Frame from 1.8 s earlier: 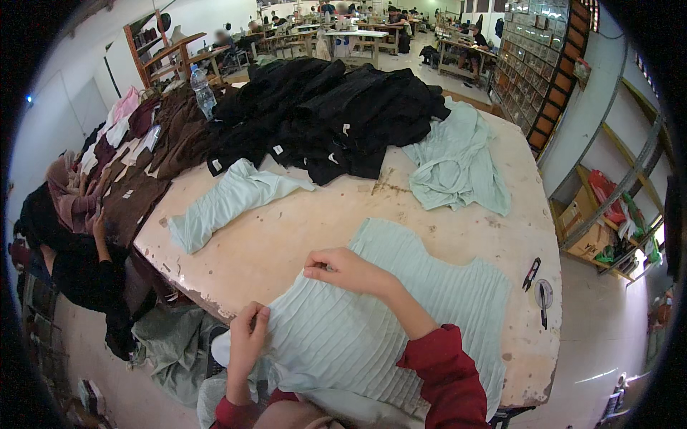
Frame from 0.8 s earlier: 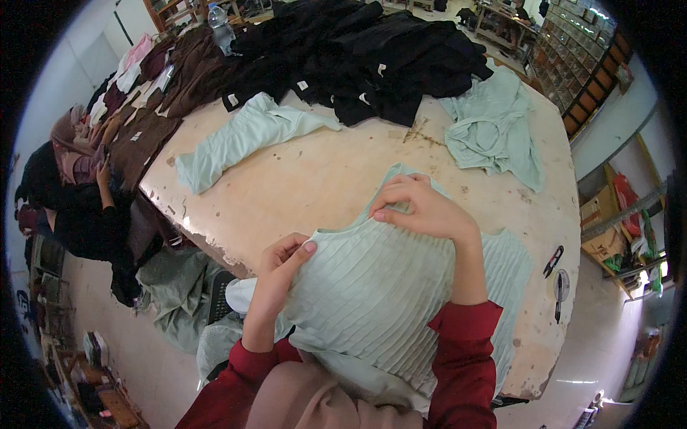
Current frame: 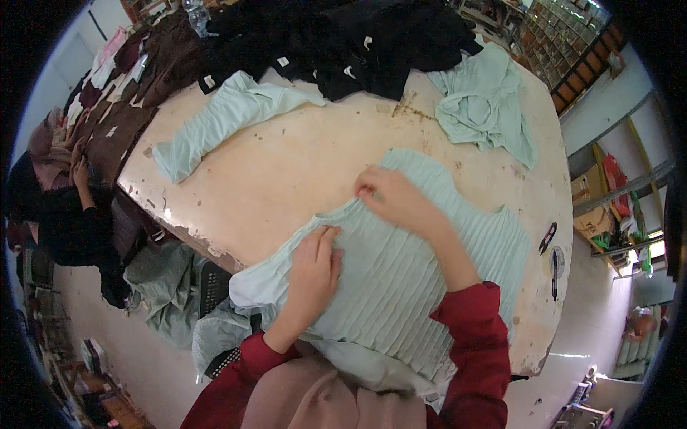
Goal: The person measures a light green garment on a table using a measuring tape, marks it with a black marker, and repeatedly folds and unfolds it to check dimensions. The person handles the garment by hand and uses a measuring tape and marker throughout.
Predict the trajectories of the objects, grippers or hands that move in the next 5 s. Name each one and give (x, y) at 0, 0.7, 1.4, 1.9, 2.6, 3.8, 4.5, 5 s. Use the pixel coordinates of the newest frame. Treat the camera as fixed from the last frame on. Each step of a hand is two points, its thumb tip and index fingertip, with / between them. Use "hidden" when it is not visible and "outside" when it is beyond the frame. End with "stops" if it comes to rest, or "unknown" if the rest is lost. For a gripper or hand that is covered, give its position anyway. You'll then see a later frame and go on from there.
light green pleated sleeveless top: (403, 273) (404, 276) (412, 273) (416, 257) (420, 257) (417, 255) (425, 253) (422, 252)
left hand: (336, 252)/(331, 225) (340, 265)/(344, 235) (330, 234)/(327, 214) (379, 148)/(371, 152) (379, 142)/(369, 146) (383, 142)/(372, 135) (371, 141)/(355, 126) (376, 138)/(378, 118)
right hand: (361, 192)/(358, 184) (369, 200)/(371, 163) (501, 202)/(503, 192) (510, 201)/(514, 216) (523, 205)/(526, 221) (447, 154)/(442, 154) (446, 180)/(449, 149) (458, 193)/(447, 146)

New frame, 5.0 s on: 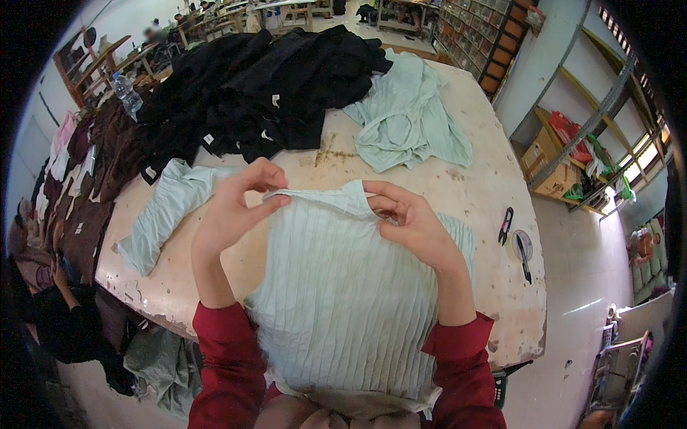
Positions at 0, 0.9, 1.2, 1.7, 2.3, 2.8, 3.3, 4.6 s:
light green pleated sleeveless top: (360, 295) (369, 301) (369, 303) (377, 297) (381, 297) (386, 296) (373, 300) (338, 299)
left hand: (288, 204)/(284, 186) (341, 194)/(336, 198) (338, 192)/(333, 196) (330, 183)/(323, 193) (328, 188)/(326, 191) (324, 187)/(321, 191) (373, 231)/(380, 223) (227, 247)/(237, 236)
right hand: (380, 229)/(359, 187) (348, 211)/(347, 209) (357, 217)/(354, 212) (434, 225)/(433, 223) (450, 210)/(452, 216) (457, 210)/(460, 204) (417, 214)/(423, 217) (423, 335)/(408, 311)

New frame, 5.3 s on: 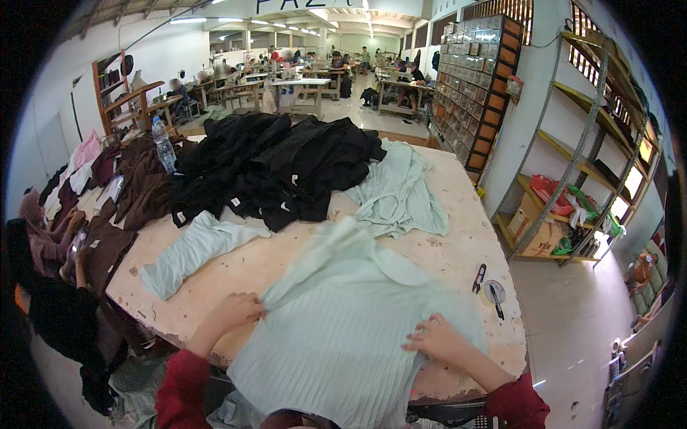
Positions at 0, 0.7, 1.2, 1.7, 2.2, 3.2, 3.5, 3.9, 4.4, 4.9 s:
light green pleated sleeveless top: (343, 338) (335, 300) (362, 275) (362, 280) (362, 320) (356, 351) (345, 348) (340, 344) stops
left hand: (256, 322)/(265, 319) (260, 292)/(271, 278) (261, 270)/(265, 266) (219, 310)/(220, 311) (247, 335)/(243, 325) (275, 342)/(260, 319) (265, 335)/(258, 318) (291, 351)/(284, 329) (287, 351)/(287, 328) (293, 349)/(293, 319)
right hand: (422, 357)/(401, 346) (421, 315)/(419, 308) (478, 265)/(475, 277) (479, 353)/(486, 348) (465, 369)/(476, 349) (329, 292)/(332, 271) (293, 295)/(292, 287) (293, 303)/(301, 298) (295, 295)/(299, 292) (313, 297)/(310, 280)

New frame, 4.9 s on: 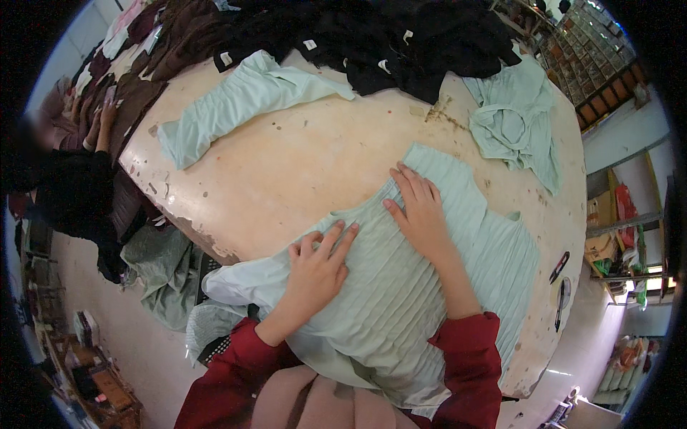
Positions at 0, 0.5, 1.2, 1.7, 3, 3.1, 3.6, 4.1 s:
light green pleated sleeveless top: (406, 277) (407, 276) (416, 277) (418, 256) (460, 279) (461, 281) (459, 271) (457, 287)
left hand: (340, 263)/(355, 227) (342, 261)/(356, 229) (335, 251)/(341, 228) (419, 148)/(413, 141) (444, 151)/(452, 113) (445, 151)/(452, 112) (448, 134)/(461, 111) (489, 185)/(492, 170)
right hand: (389, 201)/(393, 178) (400, 183)/(410, 153) (436, 159)/(445, 148) (448, 162)/(452, 160) (522, 200)/(527, 186) (526, 202)/(530, 185) (530, 207)/(540, 170) (521, 199)/(531, 163)

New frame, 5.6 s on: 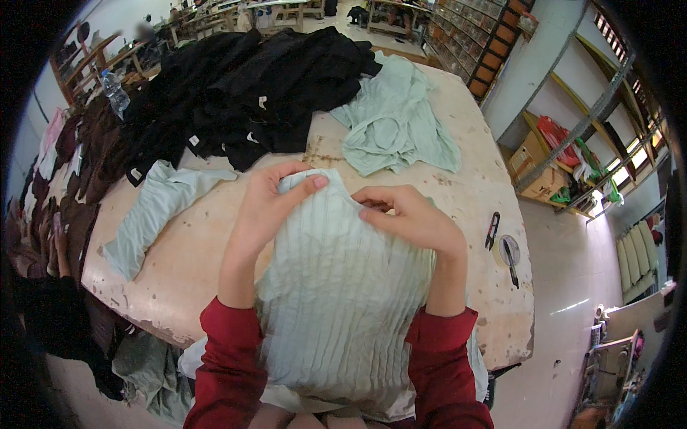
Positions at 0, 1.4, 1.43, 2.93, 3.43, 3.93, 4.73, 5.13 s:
light green pleated sleeveless top: (349, 295) (354, 305) (354, 307) (381, 298) (381, 300) (380, 306) (349, 290) (353, 263)
left hand: (323, 180)/(319, 183) (367, 231)/(362, 229) (366, 232)/(362, 229) (404, 217)/(400, 219) (401, 220)/(395, 211) (404, 222)/(395, 207) (310, 221)/(300, 191) (293, 170)/(282, 158)
right hand: (362, 213)/(359, 208) (409, 208)/(413, 211) (409, 208)/(413, 211) (453, 234)/(453, 228) (461, 257)/(454, 273) (465, 310)/(471, 298) (394, 229)/(410, 201) (420, 183)/(432, 170)

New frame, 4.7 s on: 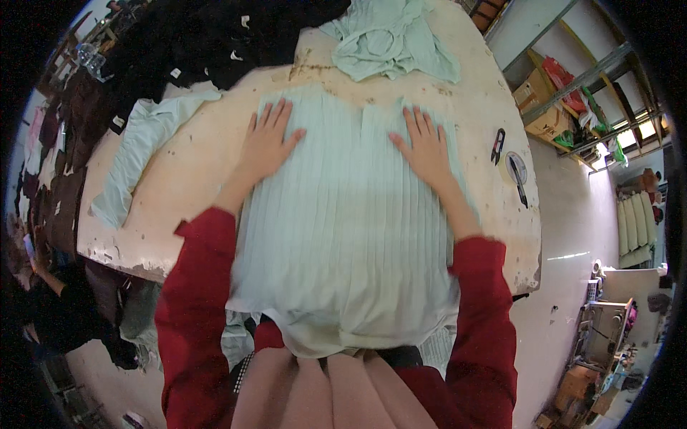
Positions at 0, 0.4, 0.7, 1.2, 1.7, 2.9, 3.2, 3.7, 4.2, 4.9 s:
light green pleated sleeveless top: (346, 204) (350, 178) (348, 194) outside (345, 169) (357, 184) (349, 217) (339, 199) (351, 207) (334, 196)
left hand: (301, 132)/(288, 104) (280, 86)/(268, 76) (277, 82)/(277, 79) (122, 63)/(125, 53) (298, 270)/(309, 248) (238, 106)/(252, 112) (215, 167)/(210, 158) (196, 130)/(187, 132) (237, 191)/(223, 166) (210, 192)/(205, 177)
right hand: (392, 138)/(408, 111) (418, 95)/(431, 83) (441, 101)/(447, 92) (612, 137)/(619, 130) (372, 271)/(370, 246) (461, 161)/(466, 176) (473, 185)/(476, 199) (477, 152)/(488, 153) (463, 189)/(475, 174) (462, 194)/(481, 185)

